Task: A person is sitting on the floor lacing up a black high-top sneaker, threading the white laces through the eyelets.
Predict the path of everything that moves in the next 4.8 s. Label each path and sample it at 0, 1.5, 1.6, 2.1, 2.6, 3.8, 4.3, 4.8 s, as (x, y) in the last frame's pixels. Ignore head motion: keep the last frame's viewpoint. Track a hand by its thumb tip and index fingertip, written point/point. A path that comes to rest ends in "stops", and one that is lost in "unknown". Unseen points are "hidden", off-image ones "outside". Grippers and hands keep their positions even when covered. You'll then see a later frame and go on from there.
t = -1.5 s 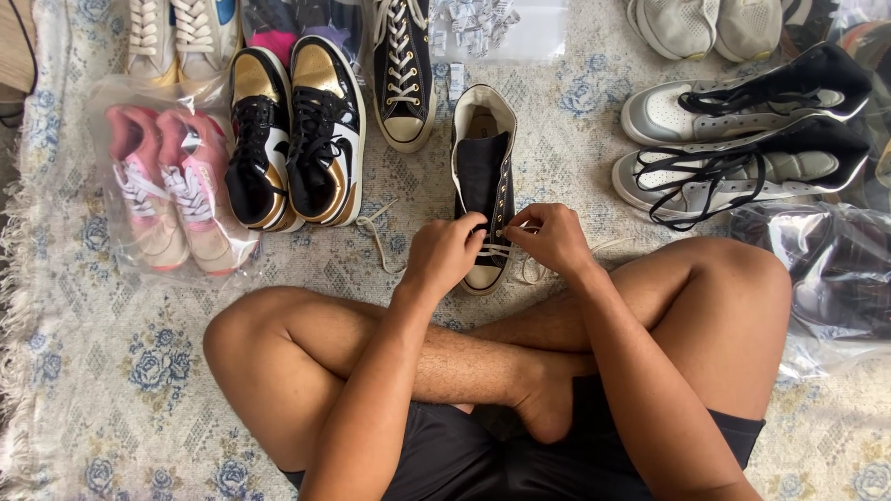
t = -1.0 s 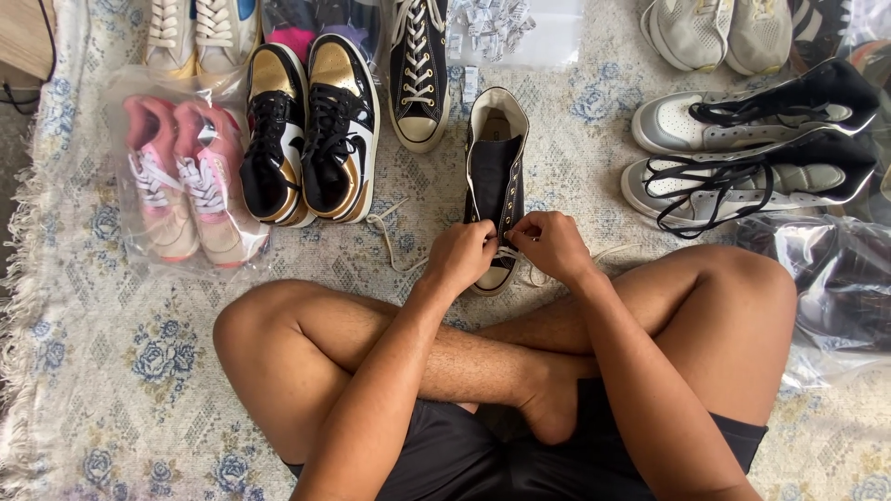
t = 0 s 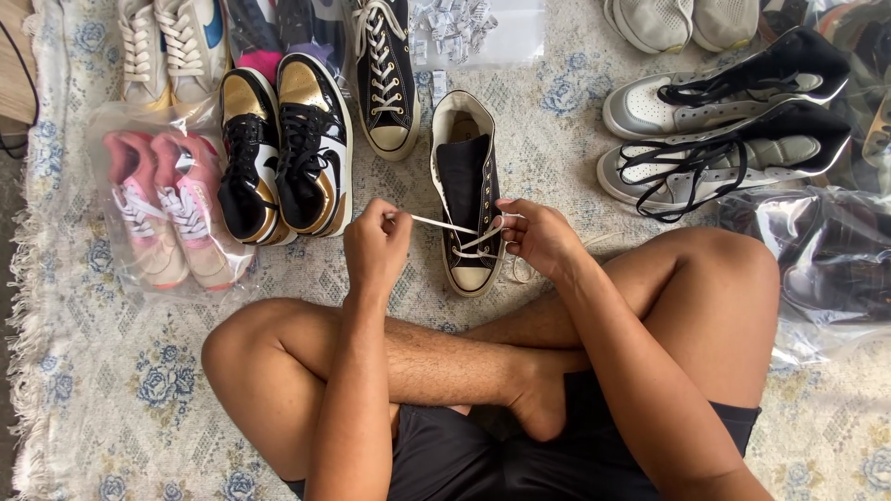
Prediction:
left hand: (404, 219)/(400, 223) (466, 233)/(470, 234) (471, 241)/(475, 238) (469, 242)/(472, 231) (469, 238)/(467, 237) (444, 249)/(446, 252) (428, 244)/(434, 247) (431, 238)/(428, 239)
right hand: (504, 206)/(499, 202) (494, 242)/(490, 233) (497, 244)/(491, 238) (489, 245)/(496, 241) (498, 240)/(501, 244) (495, 227)/(497, 237) (487, 236)/(496, 244) (482, 260)/(486, 260)

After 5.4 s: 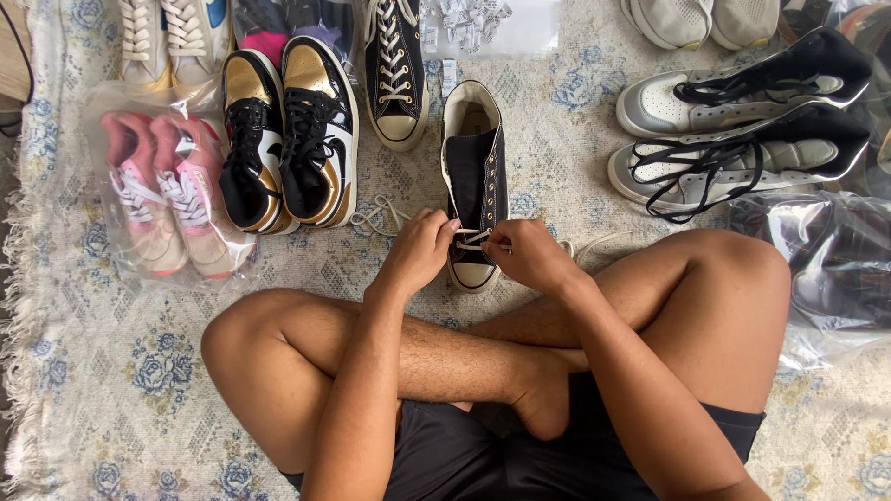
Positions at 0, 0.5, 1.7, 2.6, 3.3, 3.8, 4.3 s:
white shoelace: (472, 238) (464, 237) (471, 239) (465, 240) (468, 237) (469, 250) (482, 220)
left hand: (450, 223)/(446, 242) (458, 226)/(454, 243) (450, 248)/(445, 249) (453, 243)/(454, 246) (449, 222)/(448, 234) (474, 197)/(470, 211) (663, 170)/(654, 169)
right hand: (490, 250)/(492, 254) (471, 249)/(474, 253) (491, 254)/(489, 253) (470, 253)/(469, 254) (491, 260)/(492, 267) (474, 234)/(479, 190) (539, 197)/(538, 191)

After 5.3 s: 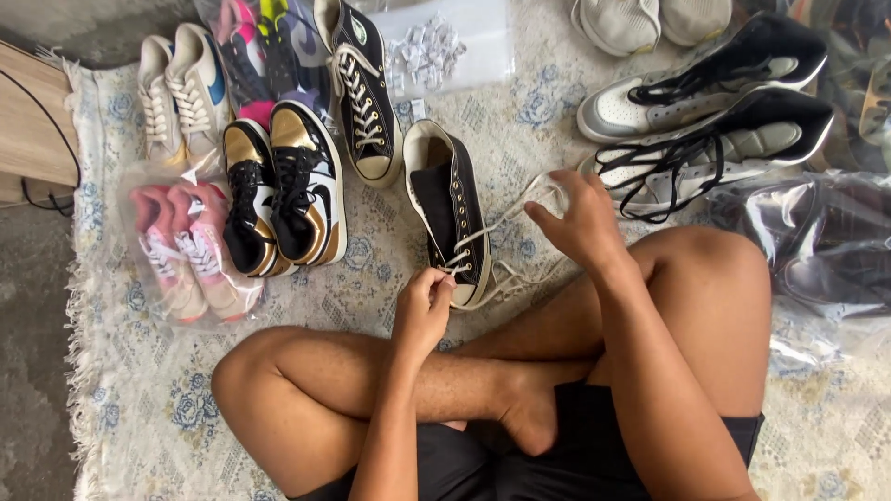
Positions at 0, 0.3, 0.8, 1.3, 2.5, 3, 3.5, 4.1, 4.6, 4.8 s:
white shoelace: (471, 244) (457, 266) (440, 288) (432, 298) (414, 306) (416, 316) (472, 239) (422, 294) (430, 263) (445, 264)
left hand: (453, 284)/(455, 289) (451, 296)/(457, 310) (394, 326)/(402, 338) (295, 352)/(307, 357) (85, 426)/(112, 436) (406, 342)/(390, 344) (406, 307)/(409, 278) (407, 295)/(412, 285) (393, 247)/(390, 238) (394, 246)/(390, 241)
right hand: (529, 210)/(553, 178) (478, 253)/(458, 244) (477, 286)/(458, 272) (499, 296)/(481, 280) (528, 287)/(524, 287) (447, 295)/(424, 280) (425, 308)/(425, 312) (424, 297)/(429, 303) (453, 265)/(449, 265) (478, 260)/(474, 258)

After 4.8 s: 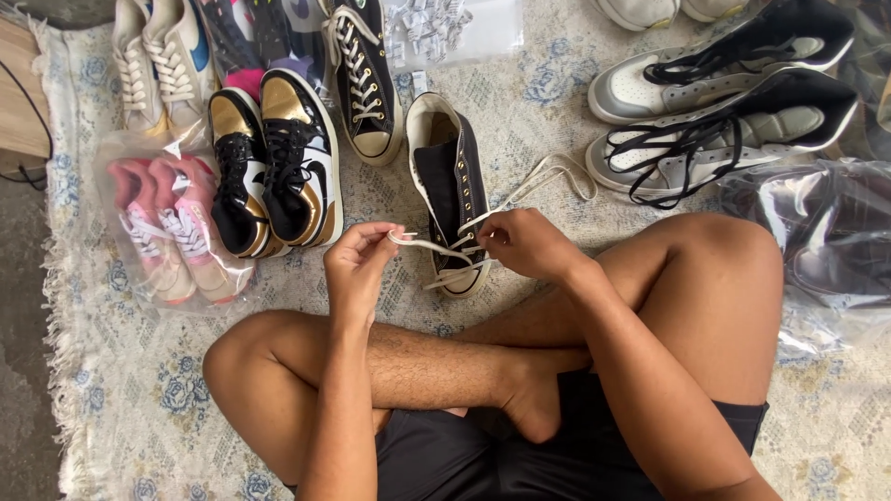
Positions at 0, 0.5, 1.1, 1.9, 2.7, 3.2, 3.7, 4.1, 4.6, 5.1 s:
left hand: (399, 231)/(394, 226) (425, 245)/(421, 237) (430, 248)/(427, 242) (413, 241)/(414, 223) (431, 239)/(435, 250) (430, 242)/(431, 251) (427, 245)/(428, 249) (426, 244)/(427, 242) (441, 255)/(435, 247) (420, 243)/(424, 244)
right hand: (487, 246)/(483, 244) (467, 256)/(460, 252) (463, 257)/(456, 253) (448, 291)/(436, 247) (461, 234)/(467, 231) (481, 223)/(487, 234) (486, 222)/(485, 231) (484, 220)/(485, 231) (449, 215)/(463, 217) (452, 231)/(447, 230)

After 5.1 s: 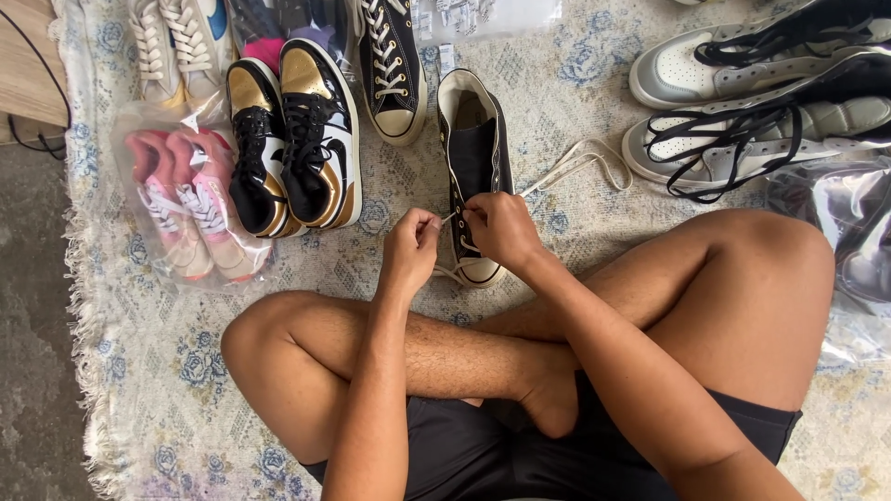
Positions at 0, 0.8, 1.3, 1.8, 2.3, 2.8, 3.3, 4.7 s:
white shoelace: (461, 239) (466, 244) (468, 246) (462, 245) (476, 234) (478, 231) (476, 233) (486, 227)
left hand: (437, 226)/(441, 227) (437, 233)/(440, 227) (447, 226)/(449, 223) (456, 221)/(453, 225) (447, 223)/(450, 227) (449, 225)/(451, 229) (448, 226)/(450, 228) (459, 235)/(452, 241)
right hand: (471, 214)/(465, 213) (472, 217)/(465, 214) (478, 220)/(464, 221) (468, 230)/(468, 232) (496, 224)/(501, 236) (501, 229)/(507, 220) (497, 221)/(501, 213) (511, 205)/(512, 199)

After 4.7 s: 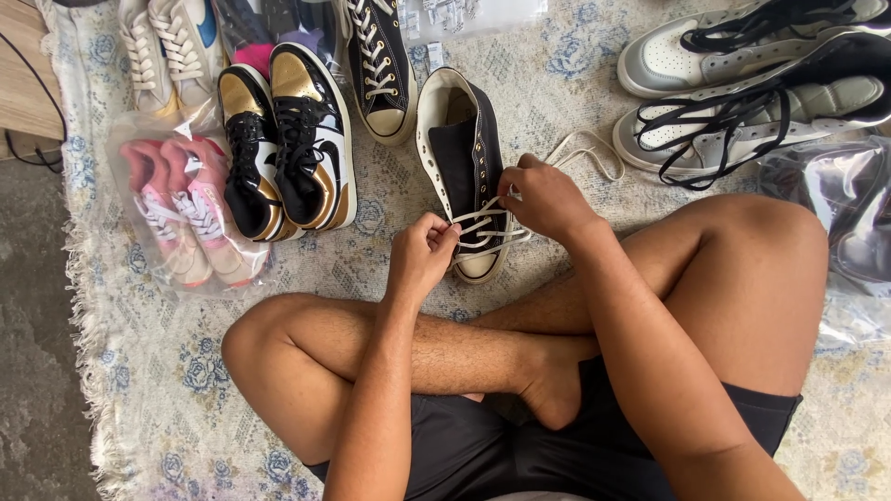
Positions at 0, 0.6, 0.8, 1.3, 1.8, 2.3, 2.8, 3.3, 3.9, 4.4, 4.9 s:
white shoelace: (480, 224) (485, 223) (487, 222) (488, 221) (481, 223) (478, 224) (482, 220) (481, 218) (474, 226) (463, 246) (474, 230)
left hand: (454, 233)/(447, 240) (464, 226)/(454, 223) (481, 242)/(470, 232) (472, 244)/(467, 244) (460, 232)/(461, 215) (442, 228)/(436, 212) (439, 224)/(435, 213) (447, 237)/(442, 237) (449, 230)/(451, 227) (448, 228)/(450, 224) (428, 219)/(433, 203)
right hand: (505, 202)/(506, 195) (518, 190)/(521, 184) (519, 189)/(520, 183) (520, 188)/(521, 184) (520, 192)/(522, 172) (500, 219)/(502, 217) (553, 178)/(560, 177) (526, 143)/(527, 147) (485, 207)/(476, 200) (464, 221)/(478, 222) (495, 201)/(501, 197)

